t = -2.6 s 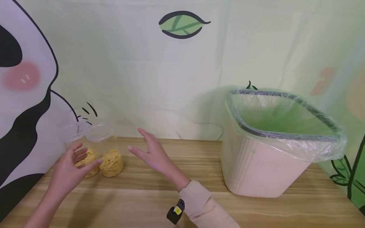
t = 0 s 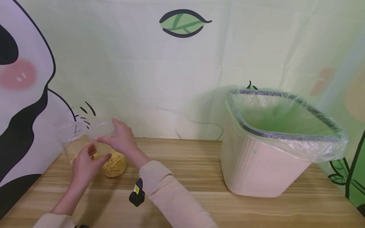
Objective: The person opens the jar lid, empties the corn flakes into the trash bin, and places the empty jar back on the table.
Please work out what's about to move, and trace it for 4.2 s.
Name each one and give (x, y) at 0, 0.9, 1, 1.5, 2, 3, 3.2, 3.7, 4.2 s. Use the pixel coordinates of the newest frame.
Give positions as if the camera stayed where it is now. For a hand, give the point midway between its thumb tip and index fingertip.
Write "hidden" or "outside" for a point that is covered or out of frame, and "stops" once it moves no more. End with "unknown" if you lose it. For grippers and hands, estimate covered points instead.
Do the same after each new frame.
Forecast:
clear plastic jar of corn flakes: (109, 150) (112, 148) (114, 148) (117, 151) (120, 153) (128, 155) stops
clear round jar lid: (103, 130) (111, 124) (116, 124) (123, 127) (130, 130) (145, 139) (146, 140) stops
left hand: (106, 146) (115, 144) (116, 145) (119, 146) (122, 150) (125, 155) (126, 155) (125, 156) (123, 159)
right hand: (109, 126) (120, 121) (122, 121) (130, 124) (137, 126) (148, 135) stops

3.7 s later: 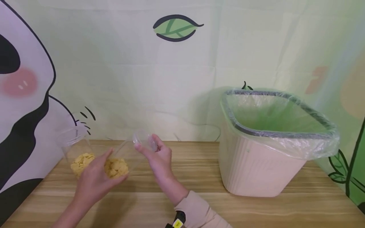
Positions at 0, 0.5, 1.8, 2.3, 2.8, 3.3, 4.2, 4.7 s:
clear round jar lid: (145, 141) (145, 142) (149, 144) (150, 144) (151, 145) stops

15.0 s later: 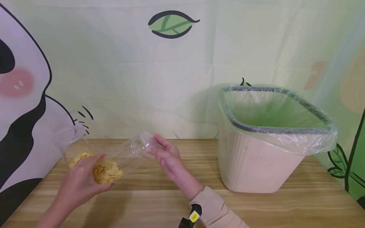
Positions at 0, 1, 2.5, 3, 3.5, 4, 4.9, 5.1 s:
clear plastic jar of corn flakes: (120, 160) (112, 161) stops
clear round jar lid: (150, 144) (149, 149) (143, 165) (139, 169) (137, 172) (137, 173) stops
left hand: (113, 164) (105, 166) (101, 166) stops
right hand: (152, 140) (153, 145) (146, 160) (141, 163) (140, 166) (139, 167) (139, 169) (139, 170)

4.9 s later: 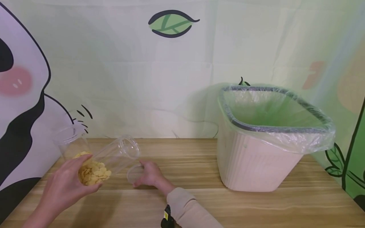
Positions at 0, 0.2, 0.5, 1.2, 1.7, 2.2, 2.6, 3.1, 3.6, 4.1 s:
clear plastic jar of corn flakes: (110, 161) (110, 161) (110, 161) (109, 161) (109, 161) (112, 160) (114, 158) (117, 152) (125, 145) (135, 138)
left hand: (102, 165) (102, 165) (101, 165) (101, 166) (101, 166) (103, 165) (104, 163) (107, 157) (113, 150) (122, 144)
right hand: (138, 169) (139, 169) (139, 169) (140, 167) (139, 165) (142, 165) (145, 165) (158, 165) (179, 170) (198, 173)

